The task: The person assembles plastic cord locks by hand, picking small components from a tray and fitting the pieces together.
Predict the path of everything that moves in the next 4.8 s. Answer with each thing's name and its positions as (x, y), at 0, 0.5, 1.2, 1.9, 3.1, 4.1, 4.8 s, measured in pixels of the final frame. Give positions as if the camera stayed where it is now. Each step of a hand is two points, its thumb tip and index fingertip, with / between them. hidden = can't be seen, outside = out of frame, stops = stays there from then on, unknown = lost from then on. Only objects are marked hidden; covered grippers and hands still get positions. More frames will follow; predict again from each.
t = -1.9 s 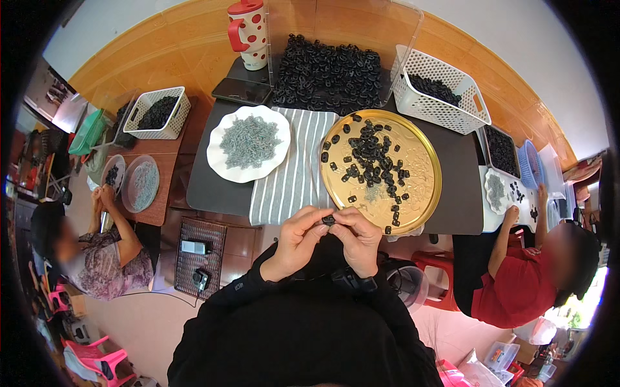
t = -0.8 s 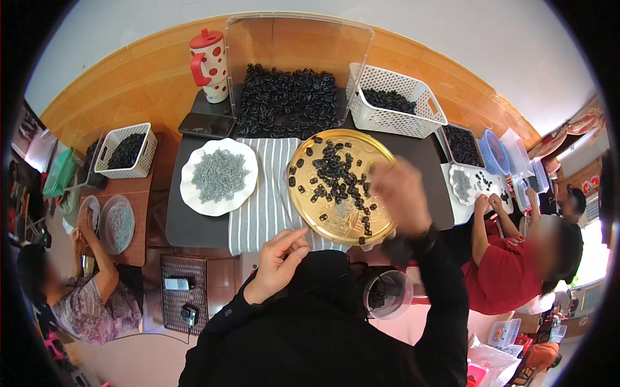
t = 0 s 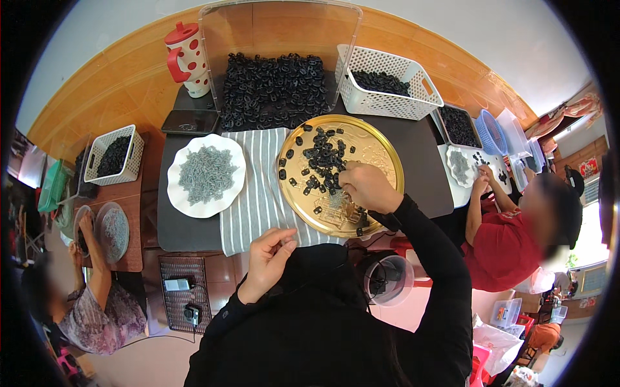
black cord lock plunger with spring: hidden hidden hidden hidden (318, 218) (313, 224) (295, 217)
left hand: (293, 243)/(297, 232) (298, 243)/(301, 232) (304, 233)/(306, 221) (313, 211)/(318, 205) (314, 221)/(317, 210) (310, 228)/(314, 218) (291, 221)/(294, 208)
right hand: (349, 185)/(347, 184) (356, 192)/(356, 189) (351, 195)/(353, 191) (353, 190)/(353, 185) (327, 216)/(325, 214) (319, 222)/(321, 224) (348, 217)/(346, 214)

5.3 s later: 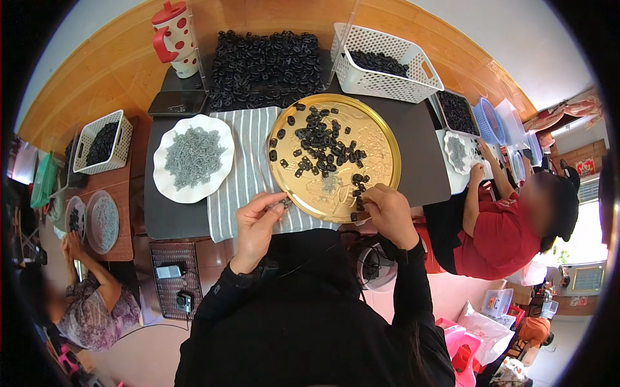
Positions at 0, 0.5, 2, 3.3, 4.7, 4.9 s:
right hand: (371, 202)/(369, 198) (372, 187)/(370, 182) (362, 186)/(362, 184) (362, 200)/(364, 195) (348, 195)/(349, 190) (347, 198)/(349, 193)

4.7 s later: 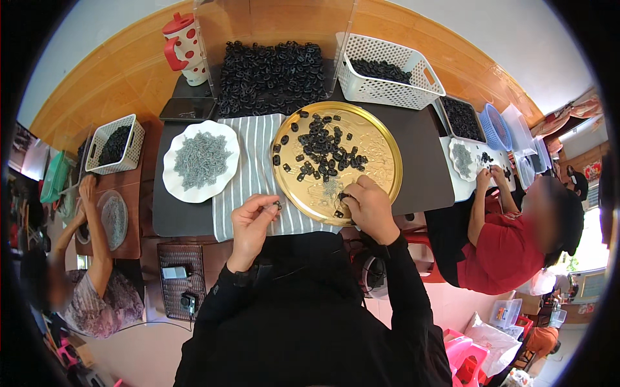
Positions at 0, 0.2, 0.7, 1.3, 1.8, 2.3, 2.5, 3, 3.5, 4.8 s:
black cord lock plunger with spring: (278, 205) (278, 205) (283, 207) (289, 208) (300, 212) (300, 213) (299, 213) (300, 213) (300, 215) (299, 223)
black cord lock housing: hidden hidden hidden (336, 199) (309, 209) (308, 207) (308, 207) (308, 209) (304, 212) (301, 220)
right hand: (350, 199)/(351, 194) (348, 202)/(351, 198) (353, 194)/(357, 194) (336, 206)/(338, 200) (314, 212)/(313, 203) (312, 213)/(313, 203) (313, 212)/(313, 203) (312, 213)/(312, 206) (309, 216)/(309, 211) (309, 222)/(308, 211)

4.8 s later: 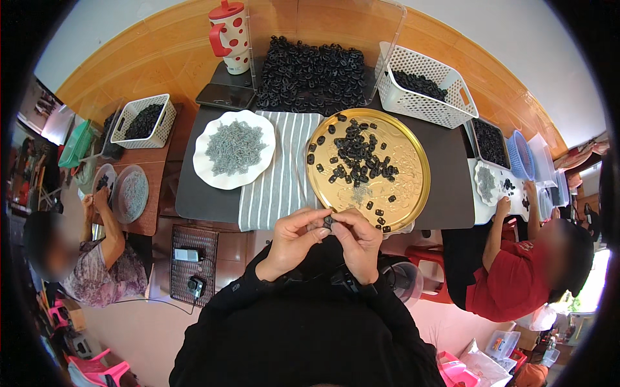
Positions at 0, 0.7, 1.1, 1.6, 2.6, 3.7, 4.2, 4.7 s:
left hand: (326, 233)/(332, 211) (325, 236)/(330, 217) (325, 236)/(331, 219) (327, 240)/(332, 224) (320, 232)/(326, 215) (288, 231)/(299, 215) (302, 227)/(310, 219) (302, 226)/(310, 219)
right hand: (336, 225)/(337, 213) (332, 236)/(334, 220) (333, 235)/(334, 222) (333, 237)/(336, 225) (453, 97)/(451, 87) (390, 154)/(385, 149) (376, 172)/(374, 169) (357, 169)/(360, 166)

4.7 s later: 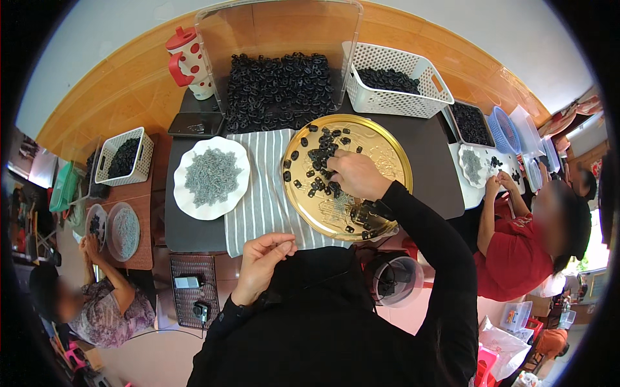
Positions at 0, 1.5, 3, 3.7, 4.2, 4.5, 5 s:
left hand: (288, 245)/(295, 237) (320, 232)/(324, 231) (316, 240)/(318, 230) (316, 242)/(317, 233) (315, 242)/(316, 235) (318, 246)/(322, 240) (316, 245)/(320, 241)
right hand: (336, 178)/(338, 174) (345, 229)/(345, 226) (329, 235)/(329, 236) (327, 238)/(328, 239) (335, 239)/(327, 231) (329, 247)/(326, 242) (327, 251)/(329, 246)

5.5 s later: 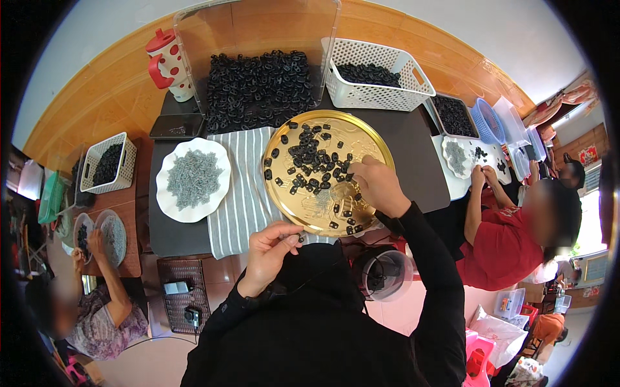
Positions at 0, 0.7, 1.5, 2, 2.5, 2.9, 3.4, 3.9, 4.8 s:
black cord lock housing: hidden (356, 174) (308, 231) (305, 234) (304, 235) (305, 237) stops
right hand: (360, 175)/(355, 173) (360, 179)/(359, 174) (315, 231)/(305, 225) (312, 234)/(307, 228) (310, 240)/(305, 230) stops

